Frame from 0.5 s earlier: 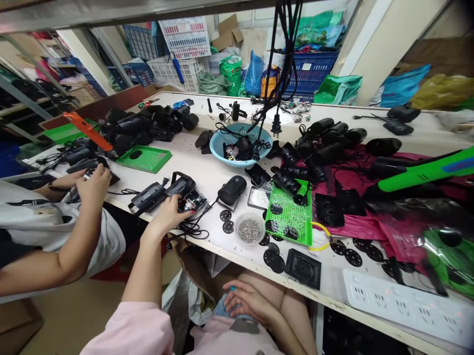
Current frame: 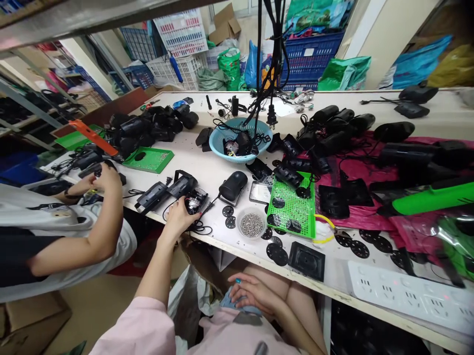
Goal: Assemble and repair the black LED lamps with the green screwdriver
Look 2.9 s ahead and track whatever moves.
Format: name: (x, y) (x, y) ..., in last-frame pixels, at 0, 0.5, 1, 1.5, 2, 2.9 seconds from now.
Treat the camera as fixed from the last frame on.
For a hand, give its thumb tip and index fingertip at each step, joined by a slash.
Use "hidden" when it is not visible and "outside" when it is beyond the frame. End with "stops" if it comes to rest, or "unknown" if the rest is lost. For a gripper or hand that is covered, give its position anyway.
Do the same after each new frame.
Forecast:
open black LED lamp with exposed wiring and power cord: (196, 203) (134, 180) (187, 189) (310, 256) (309, 283) (277, 285)
left hand: (197, 213)/(184, 197) (142, 195)/(113, 173) (194, 220)/(180, 184) (318, 286)/(300, 240) (302, 241)/(316, 251) (263, 265)/(275, 258)
right hand: (236, 283)/(230, 283) (227, 287)/(224, 283) (194, 265)/(196, 251) (333, 269)/(319, 279) (348, 277)/(334, 288) (366, 275)/(367, 277)

